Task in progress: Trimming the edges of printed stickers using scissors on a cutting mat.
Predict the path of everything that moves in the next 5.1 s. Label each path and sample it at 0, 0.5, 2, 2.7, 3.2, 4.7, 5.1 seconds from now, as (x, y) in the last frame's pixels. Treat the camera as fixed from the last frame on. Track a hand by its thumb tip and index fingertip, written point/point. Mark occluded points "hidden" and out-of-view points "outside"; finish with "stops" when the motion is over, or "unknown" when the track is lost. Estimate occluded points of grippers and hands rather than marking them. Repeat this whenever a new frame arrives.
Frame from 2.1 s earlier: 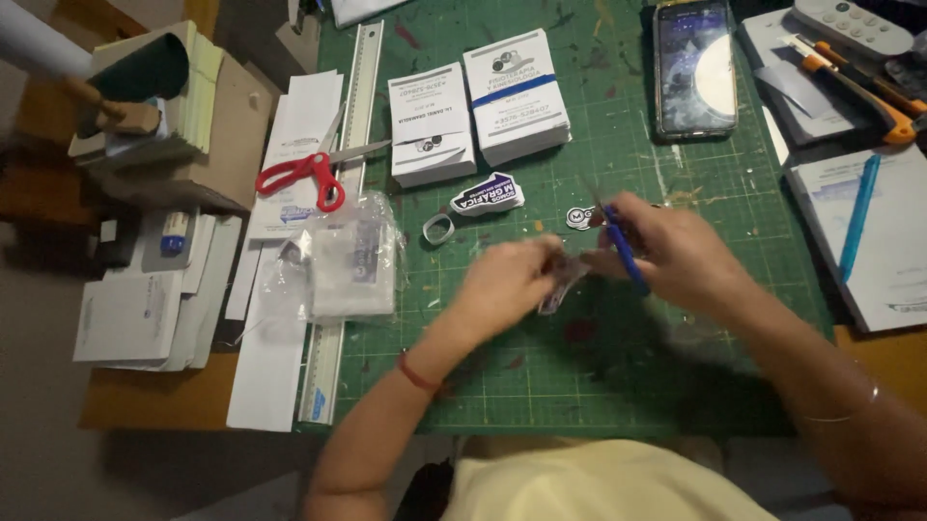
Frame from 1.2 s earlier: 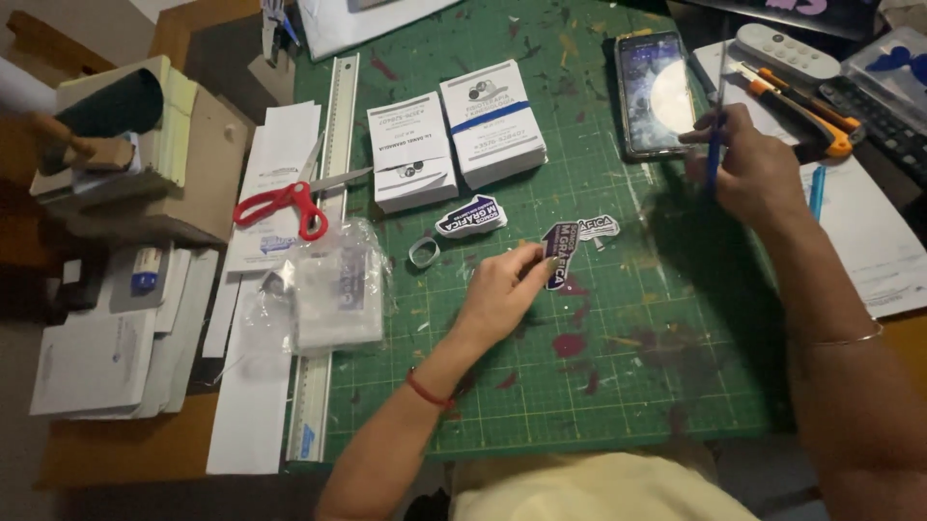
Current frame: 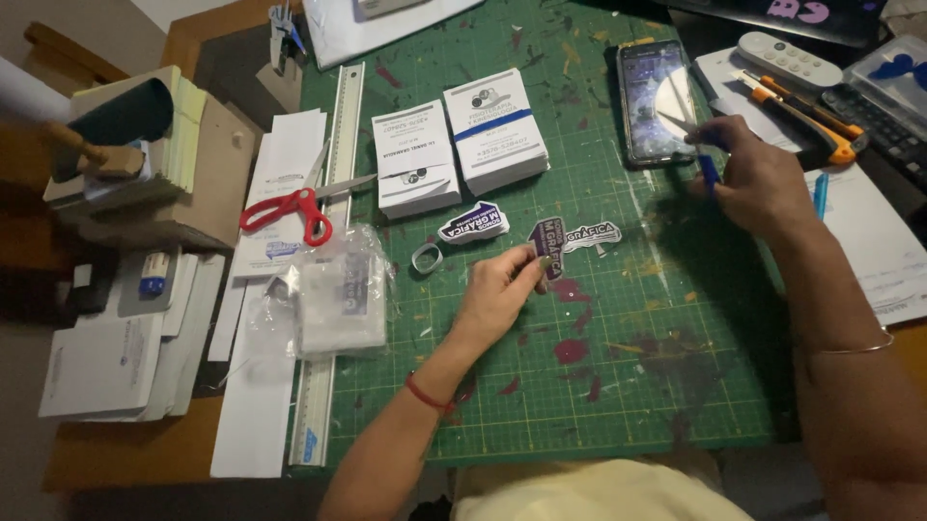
blue-handled scissors: (701, 149) (699, 148) (707, 130) (621, 220) (603, 227) (559, 286) (558, 282)
purple printed sticker: (550, 247) (548, 246) (550, 248) (535, 236) (556, 252) (521, 230) (525, 232)
left hand: (546, 265)/(553, 271) (545, 264)/(551, 275) (545, 264)/(549, 279) (534, 252)/(536, 275) (551, 272)/(552, 284) (515, 241)/(517, 258) (522, 250)/(526, 261)
right hand: (700, 187)/(703, 133) (697, 187)/(701, 134) (686, 179)/(706, 130) (605, 239)/(606, 235) (576, 268)/(580, 228) (538, 324)/(552, 320) (540, 317)/(548, 314)

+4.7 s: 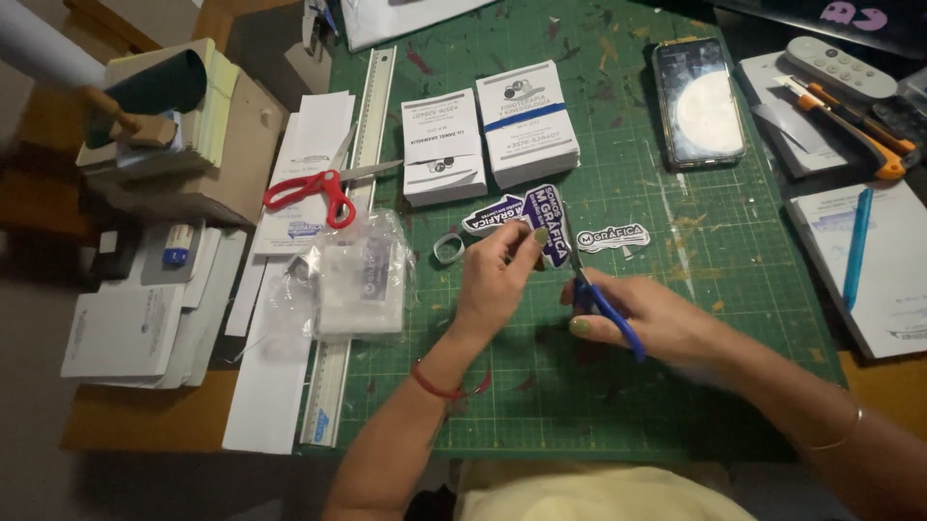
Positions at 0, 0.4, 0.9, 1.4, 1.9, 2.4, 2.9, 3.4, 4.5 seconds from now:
purple printed sticker: (549, 224) (554, 226) (554, 230) (554, 231) (551, 231) (548, 231) (550, 231) (561, 246) (565, 246)
left hand: (543, 235)/(542, 253) (549, 245)/(551, 257) (550, 240)/(551, 258) (553, 248)/(553, 270) (552, 243)/(553, 265) (547, 243)/(545, 266) (550, 243)/(548, 264) (553, 251)/(555, 273) (558, 252)/(561, 275)

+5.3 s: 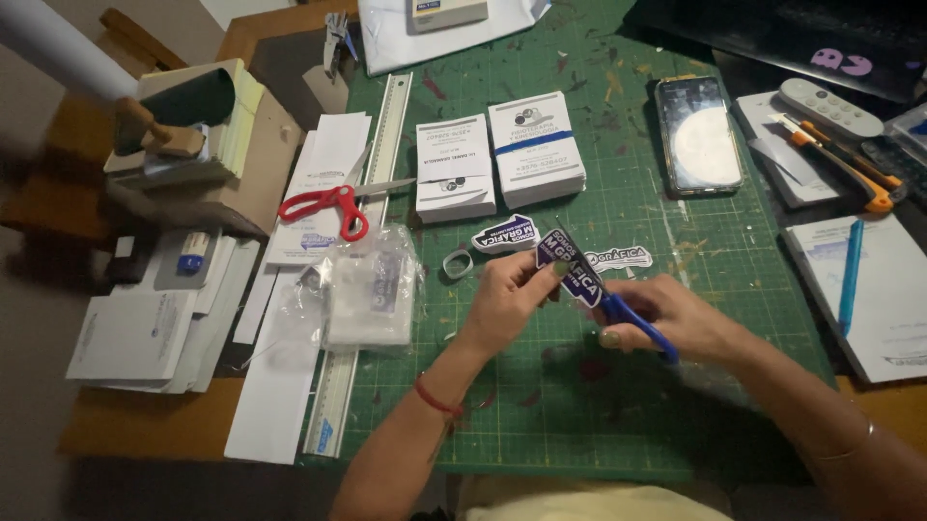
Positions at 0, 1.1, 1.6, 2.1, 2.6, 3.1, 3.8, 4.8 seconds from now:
right hand: (595, 340)/(605, 335) (590, 339)/(596, 328) (585, 337)/(583, 330) (585, 336)/(593, 338) (582, 332)/(589, 335) (575, 333)/(594, 338) (582, 334)/(589, 338) (597, 343)/(603, 341)

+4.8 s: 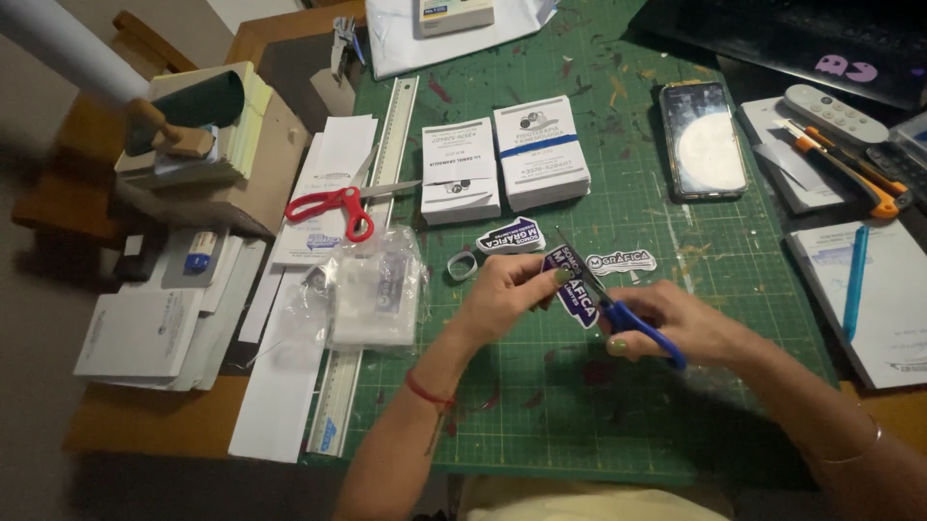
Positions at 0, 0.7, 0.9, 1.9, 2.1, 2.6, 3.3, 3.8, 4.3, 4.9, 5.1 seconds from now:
purple printed sticker: (574, 285) (582, 284) (580, 284) (584, 292) (589, 292) (585, 297) (585, 299) (566, 301) (551, 288) stops
left hand: (564, 278)/(559, 300) (568, 265)/(571, 287) (566, 267)/(572, 282) (570, 275)/(575, 290) (575, 277)/(581, 291) (573, 279)/(576, 296) (574, 282)/(577, 298) (565, 282)/(565, 288) (545, 277)/(562, 258) (565, 278)/(565, 277) (564, 277)/(564, 277)
right hand: (602, 345)/(608, 344) (587, 340)/(587, 336) (588, 343)/(595, 340) (589, 340)/(601, 334) (588, 335)/(593, 332) (594, 334)/(603, 334) (597, 338)/(603, 337) (610, 338)/(612, 334) (609, 335)/(611, 330) (591, 343)/(599, 332) (590, 341)/(597, 331)

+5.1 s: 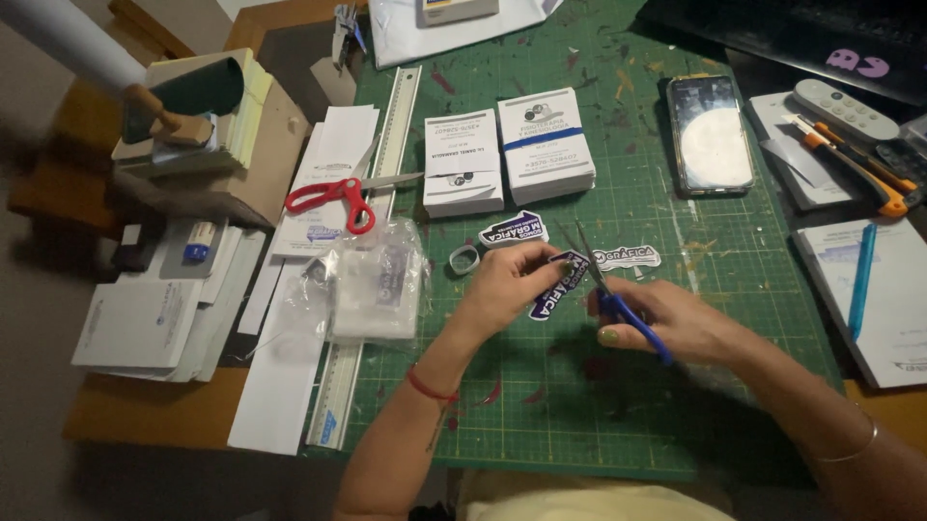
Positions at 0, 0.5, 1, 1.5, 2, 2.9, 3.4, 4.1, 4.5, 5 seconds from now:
purple printed sticker: (558, 287) (556, 288) (554, 270) (552, 250) (555, 258) (555, 260) (556, 262) (557, 260) stops
left hand: (568, 272)/(568, 272) (560, 278)/(567, 273) (557, 267)/(571, 257) (570, 271)/(573, 274) (576, 273)/(570, 293) (577, 268)/(576, 292) (580, 271)/(580, 292) (579, 277)/(578, 302) (575, 274)/(572, 295) (565, 260)/(560, 300)

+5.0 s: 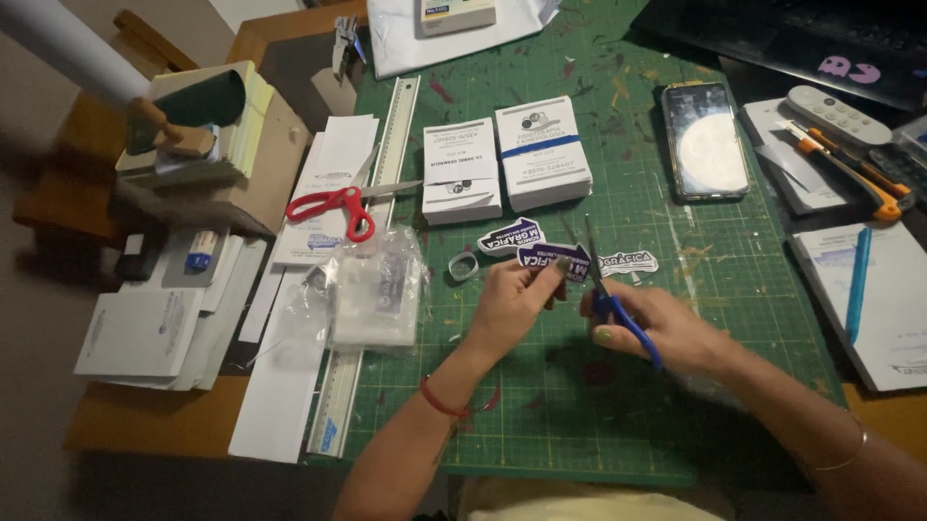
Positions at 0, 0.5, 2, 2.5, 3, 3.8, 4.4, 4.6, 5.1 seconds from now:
purple printed sticker: (555, 260) (557, 262) (555, 266) (558, 267) (562, 268) (560, 244) (560, 243) (560, 239) (553, 233)
left hand: (562, 267)/(558, 306) (563, 275)/(557, 310) (562, 275)/(553, 311) (570, 279)/(558, 314) (570, 281)/(559, 314) (554, 256)/(555, 291) (568, 263)/(569, 279) (557, 256)/(565, 272) (548, 255)/(552, 266)

